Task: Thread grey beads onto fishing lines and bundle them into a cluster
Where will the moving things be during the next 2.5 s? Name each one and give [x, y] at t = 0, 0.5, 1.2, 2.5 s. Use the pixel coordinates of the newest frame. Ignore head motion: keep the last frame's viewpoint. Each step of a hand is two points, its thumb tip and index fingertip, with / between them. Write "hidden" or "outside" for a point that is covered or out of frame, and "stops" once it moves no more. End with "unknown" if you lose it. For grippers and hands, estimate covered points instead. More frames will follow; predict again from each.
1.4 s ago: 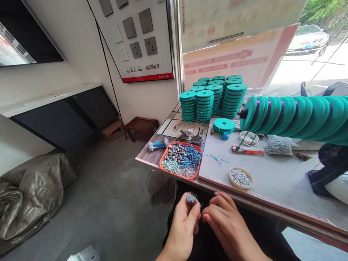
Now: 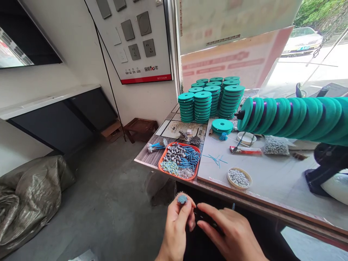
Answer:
bundle of blue beads on wire loops: [182, 200] [145, 185] [177, 210] hidden
left hand: [190, 199]/[194, 210] [169, 186]/[166, 202] [192, 217]/[188, 230] unknown
right hand: [204, 221]/[200, 209] [208, 221]/[212, 241] [209, 228]/[201, 231] [228, 221]/[218, 219]

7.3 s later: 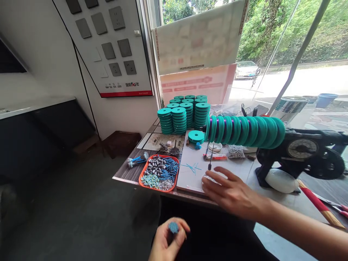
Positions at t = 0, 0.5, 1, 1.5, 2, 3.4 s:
bundle of blue beads on wire loops: hidden [198, 156] [197, 163] stops
right hand: [211, 185]/[205, 186] [207, 183]/[205, 186] [207, 196]/[204, 199] [208, 200]/[204, 202] [212, 202]/[206, 205] [227, 208]/[217, 205]

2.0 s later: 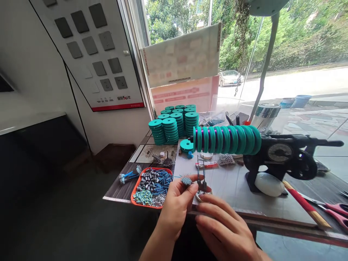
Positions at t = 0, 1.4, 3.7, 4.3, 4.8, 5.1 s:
bundle of blue beads on wire loops: [186, 181] [186, 179] hidden [251, 204] hidden hidden
grey sinker on fishing line: [204, 185] [200, 182] [204, 159] stops
right hand: [203, 220]/[197, 224] [216, 225]/[208, 223] [294, 188]/[298, 197] [281, 200]/[283, 209] [336, 189]/[324, 197] [343, 188]/[330, 197]

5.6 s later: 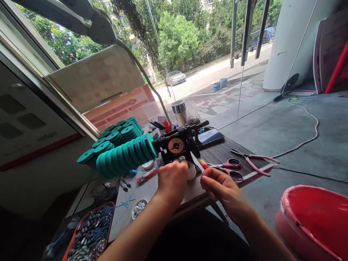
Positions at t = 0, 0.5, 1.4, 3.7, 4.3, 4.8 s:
left hand: [178, 168]/[183, 172] [179, 167]/[184, 171] [182, 168]/[188, 172] outside outside outside
right hand: [201, 176]/[204, 182] [201, 176]/[205, 182] [200, 176]/[203, 182] outside outside outside

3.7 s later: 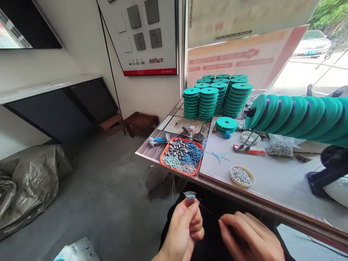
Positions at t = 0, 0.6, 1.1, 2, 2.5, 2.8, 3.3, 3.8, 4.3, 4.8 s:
bundle of blue beads on wire loops: [190, 196] [193, 197] [191, 198] [194, 207] [194, 205] [184, 202] [184, 190] [190, 197] stops
left hand: [202, 201]/[197, 205] [201, 200]/[199, 204] [202, 202]/[197, 208] [208, 207]/[203, 218] [205, 205]/[204, 216] [192, 199]/[195, 216] [195, 189]/[189, 200] [202, 201]/[197, 206] [199, 199]/[195, 202] [200, 198]/[197, 204]
right hand: [222, 222]/[223, 228] [222, 221]/[223, 231] [220, 219]/[223, 231] [217, 216]/[218, 228] [213, 219]/[210, 213] [211, 217]/[211, 232] [218, 215]/[214, 218] [217, 217]/[213, 225] stops

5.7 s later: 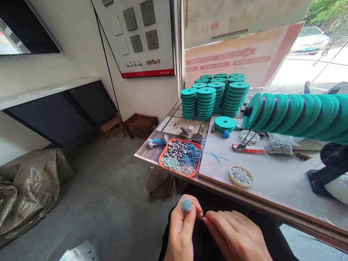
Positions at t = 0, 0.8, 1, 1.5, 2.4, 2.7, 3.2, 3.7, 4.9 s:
bundle of blue beads on wire loops: [186, 206] [175, 160] [166, 154] [176, 201] [182, 210] [189, 213] [182, 199] [184, 202] [176, 210]
small pale blue-green bead: hidden hidden hidden [198, 206] [204, 212] [206, 214] [210, 217] hidden hidden
left hand: [195, 204]/[201, 218] [177, 160]/[178, 165] [172, 157]/[174, 161] [201, 208]/[192, 195] [206, 213]/[197, 195] [210, 218]/[207, 206] [201, 203]/[198, 210] [206, 208]/[201, 212] [201, 213]/[199, 226]
right hand: [210, 217]/[207, 224] [213, 219]/[208, 223] [214, 217]/[210, 220] [216, 218]/[212, 222] [213, 218]/[207, 219] [214, 217]/[208, 216] [215, 219]/[210, 219] [213, 221]/[208, 218] [217, 225]/[207, 226]

